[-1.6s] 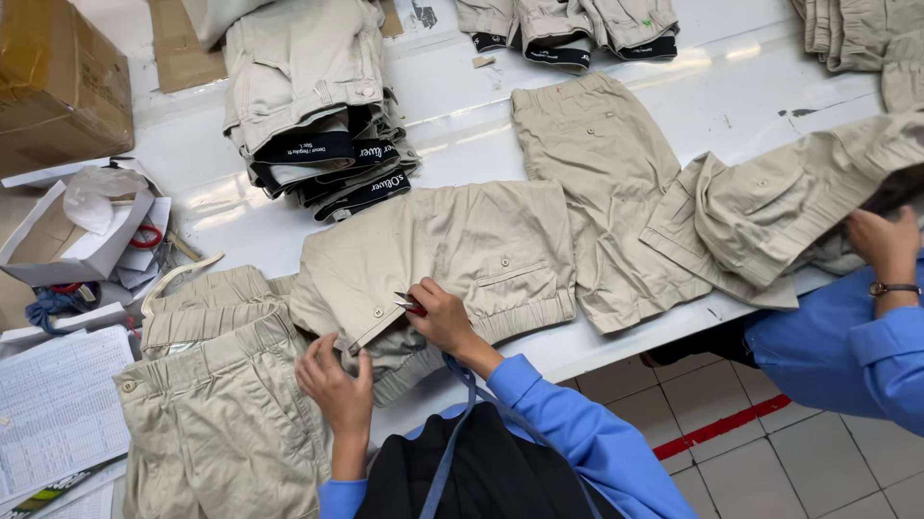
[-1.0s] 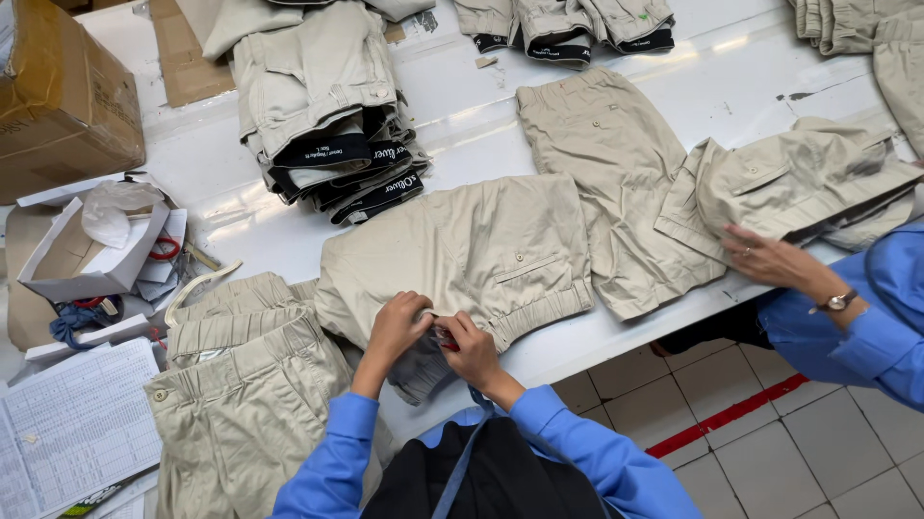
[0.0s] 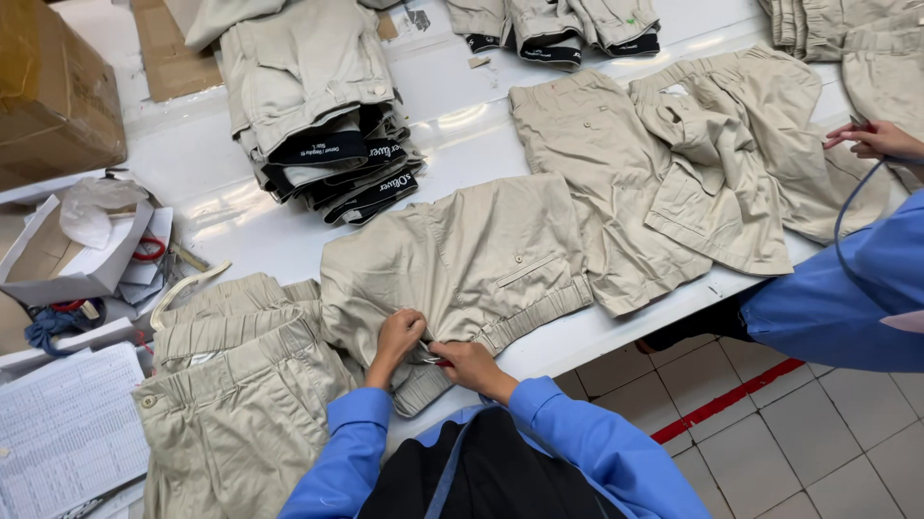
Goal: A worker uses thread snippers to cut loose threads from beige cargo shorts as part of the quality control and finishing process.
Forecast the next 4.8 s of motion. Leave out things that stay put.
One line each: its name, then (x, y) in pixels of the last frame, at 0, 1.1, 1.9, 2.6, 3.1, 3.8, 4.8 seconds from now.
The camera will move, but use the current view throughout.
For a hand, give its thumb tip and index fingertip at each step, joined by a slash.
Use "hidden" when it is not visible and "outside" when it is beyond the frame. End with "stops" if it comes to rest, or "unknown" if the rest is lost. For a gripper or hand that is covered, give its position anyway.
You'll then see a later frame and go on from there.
beige cargo shorts: (459, 271) (454, 275) (450, 263) (446, 259) (449, 264) (446, 267) (440, 260)
red thread snippers: (436, 360) (568, 311) (493, 267) (522, 255) (547, 245) (476, 340) (443, 236)
left hand: (427, 325)/(428, 333) (368, 357)/(372, 338) (494, 293)/(476, 280) (475, 288)/(475, 283) (471, 315)/(451, 301) (397, 332)/(396, 319) (401, 315)/(412, 293)
right hand: (443, 368)/(430, 358) (566, 326)/(568, 312) (494, 276)/(493, 264) (519, 275)/(506, 255) (530, 258)/(532, 258) (466, 358)/(466, 300) (430, 257)/(415, 243)

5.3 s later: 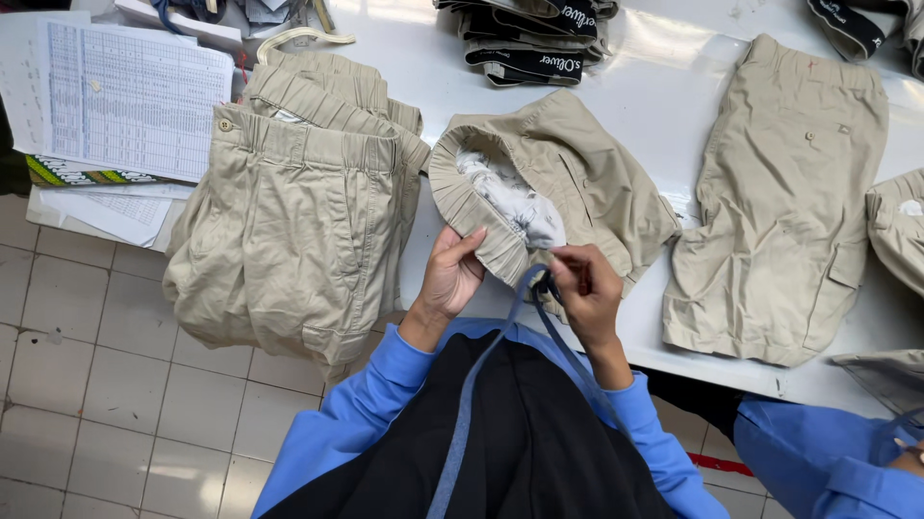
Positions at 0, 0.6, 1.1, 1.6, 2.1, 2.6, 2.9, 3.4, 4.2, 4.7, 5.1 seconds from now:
beige cargo shorts: (552, 195) (558, 198) (557, 190) (548, 188) (551, 189) (543, 193) (538, 202) (535, 203) (526, 207) (528, 205) (521, 210)
red thread snippers: (564, 274) (538, 291) (532, 283) (538, 294) (545, 295) (553, 279) (527, 271) (518, 264) (527, 268) (523, 224) (576, 194)
left hand: (480, 239)/(483, 210) (500, 247)/(490, 199) (499, 237)/(485, 202) (502, 240)/(485, 210) (505, 247)/(488, 216) (488, 227)/(497, 207) (477, 233)/(484, 231) (446, 188)/(456, 181) (461, 235)/(476, 224) (467, 227)/(483, 235) (479, 224)/(475, 192)
right hand: (555, 266)/(558, 257) (541, 281)/(531, 273) (524, 298)/(532, 272) (521, 286)/(528, 267) (525, 288)/(537, 271) (541, 278)/(555, 262) (498, 268)/(503, 268) (498, 267)/(499, 266) (495, 286)/(498, 296) (503, 228)/(533, 199) (559, 218)/(545, 205)

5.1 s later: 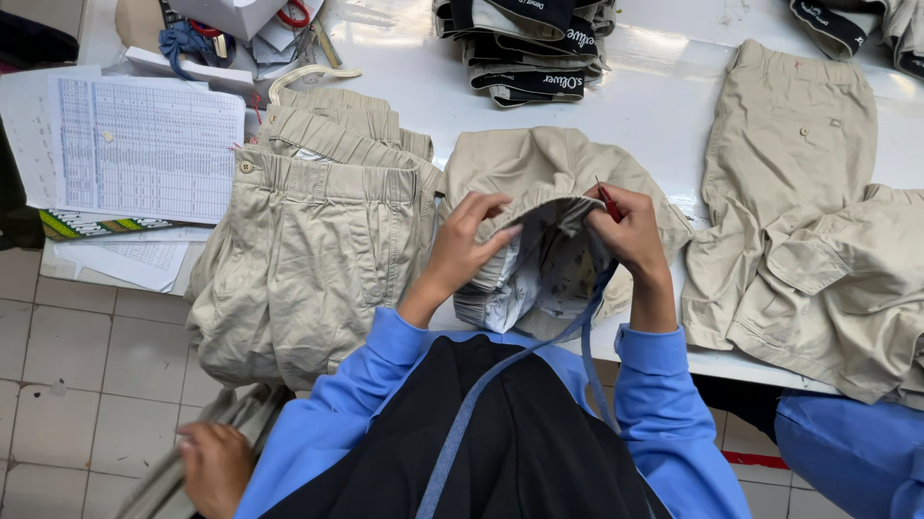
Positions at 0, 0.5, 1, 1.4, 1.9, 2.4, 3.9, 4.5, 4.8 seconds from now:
beige cargo shorts: (556, 223) (561, 235) (560, 235) (550, 239) (553, 241) (557, 241) (564, 248) (596, 251) (614, 279)
red thread snippers: (608, 203) (606, 234) (643, 275) (704, 255) (725, 253) (694, 284) (653, 300) (690, 312) (711, 334)
left hand: (518, 240)/(511, 209) (515, 224)/(529, 222) (482, 235)/(481, 251) (456, 239)/(457, 255) (445, 258)/(449, 284) (452, 267)/(457, 288) (507, 269)/(505, 251) (579, 261)/(584, 251) (580, 176)/(577, 166)
right hand: (592, 228)/(578, 216) (588, 258)/(596, 239) (615, 295)/(616, 272) (697, 261)/(729, 256) (720, 266)/(749, 249) (694, 298)/(725, 280) (631, 315)/(629, 316) (666, 324)/(666, 311) (690, 350)/(691, 360)

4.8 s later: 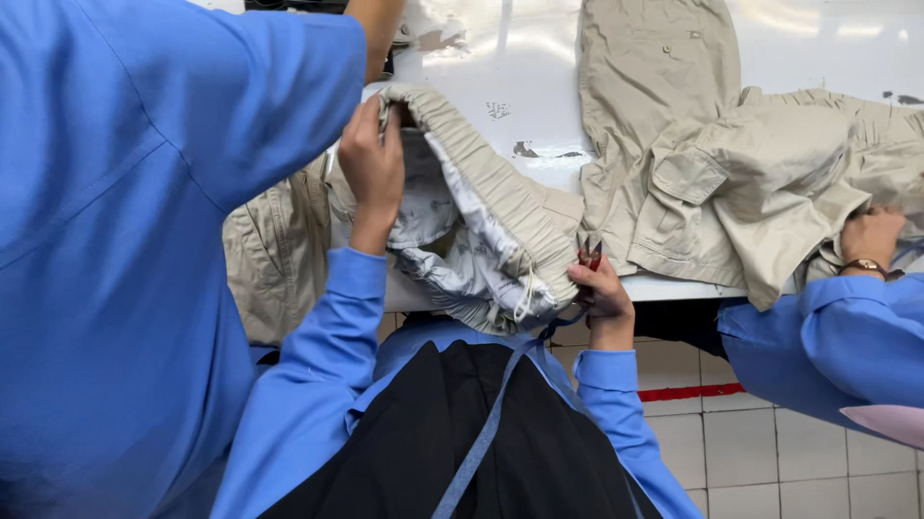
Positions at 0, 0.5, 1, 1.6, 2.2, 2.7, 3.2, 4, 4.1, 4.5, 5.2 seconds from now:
beige cargo shorts: (469, 216) (468, 209) (471, 206) (455, 199) (435, 182) (408, 176) (397, 188) (396, 176) (401, 176) (397, 174) (392, 171)
red thread snippers: (588, 255) (593, 225) (607, 200) (594, 210) (566, 213) (521, 228) (486, 240) (459, 216) (465, 210) (469, 204) (478, 210)
left hand: (393, 115)/(389, 107) (529, 254)/(524, 235) (539, 288)/(509, 241) (485, 280)/(499, 249) (447, 278)/(432, 257) (443, 241)/(438, 219) (432, 246)/(430, 227) (437, 236)/(442, 221) (436, 244)/(441, 230) (432, 232)/(438, 218) (428, 226)/(435, 208)
right hand: (571, 275)/(576, 285) (578, 235)/(575, 236) (589, 206)/(584, 215) (579, 209)/(569, 232) (546, 222)/(542, 225) (502, 236)/(494, 232) (467, 249)/(470, 210) (447, 218)/(443, 184) (450, 218)/(448, 185) (458, 218)/(452, 186) (461, 222)/(455, 190)

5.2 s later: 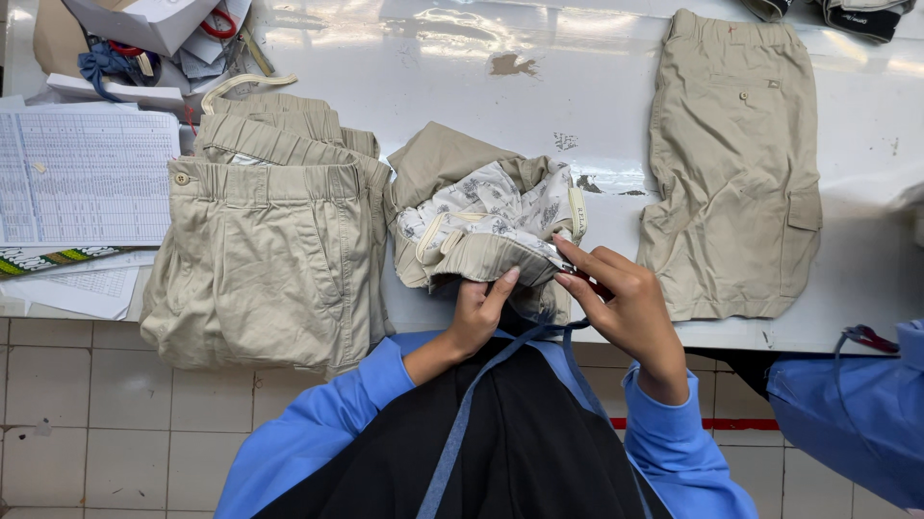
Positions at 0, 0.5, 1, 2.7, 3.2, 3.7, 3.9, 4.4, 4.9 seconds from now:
beige cargo shorts: (487, 219) (485, 220) (484, 217) (488, 241) (512, 261) (598, 158) (549, 178) (524, 182) (537, 178)
red thread snippers: (580, 275) (585, 276) (578, 282) (590, 272) (863, 300) (790, 129) (766, 74) (510, 233) (481, 192)
left hand: (518, 278)/(525, 259) (514, 279)/(516, 252) (517, 283)/(515, 251) (423, 230)/(417, 225) (277, 311)/(306, 287) (260, 10)/outside (417, 102)/(394, 67) (398, 243)/(369, 222) (459, 243)/(464, 212)
right hand: (561, 285)/(558, 252) (564, 293)/(572, 270) (566, 293)/(563, 274) (572, 283)/(570, 275) (823, 324)/(817, 282) outside (754, 77)/(745, 68) (502, 248)/(494, 241) (468, 190)/(468, 208)

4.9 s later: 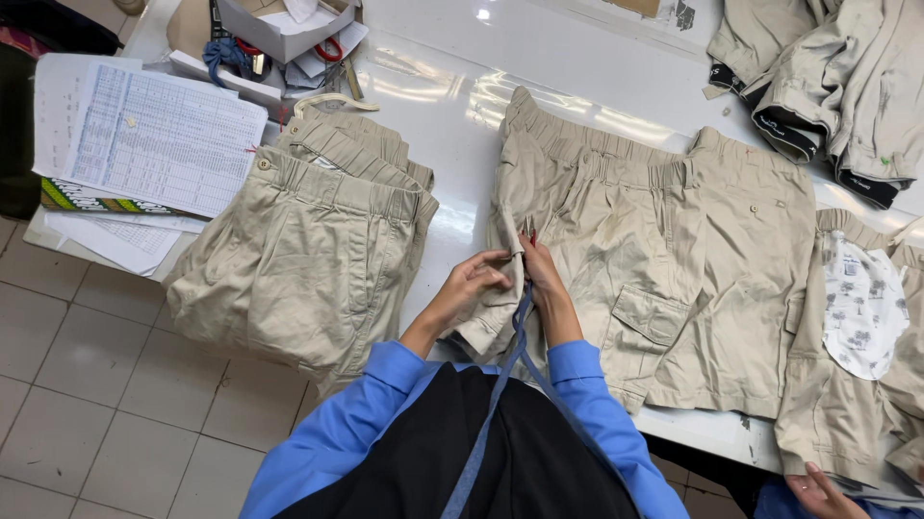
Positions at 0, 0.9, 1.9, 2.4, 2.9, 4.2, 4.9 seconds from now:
beige cargo shorts: (585, 245) (581, 259) (572, 260) stops
red thread snippers: (528, 245) (583, 274) (513, 321) (512, 319) (516, 319) (504, 307) (538, 284)
left hand: (503, 284)/(512, 258) (499, 260)/(493, 265) (505, 278)/(506, 270) (521, 227)/(518, 227) (490, 270)/(493, 264) (463, 237)/(462, 233) (476, 268)/(481, 269)
right hand: (518, 240)/(513, 256) (564, 275)/(570, 284) (508, 334)/(499, 312) (506, 331)/(500, 316) (510, 331)/(504, 318) (505, 321)/(511, 291) (533, 289)/(529, 275)

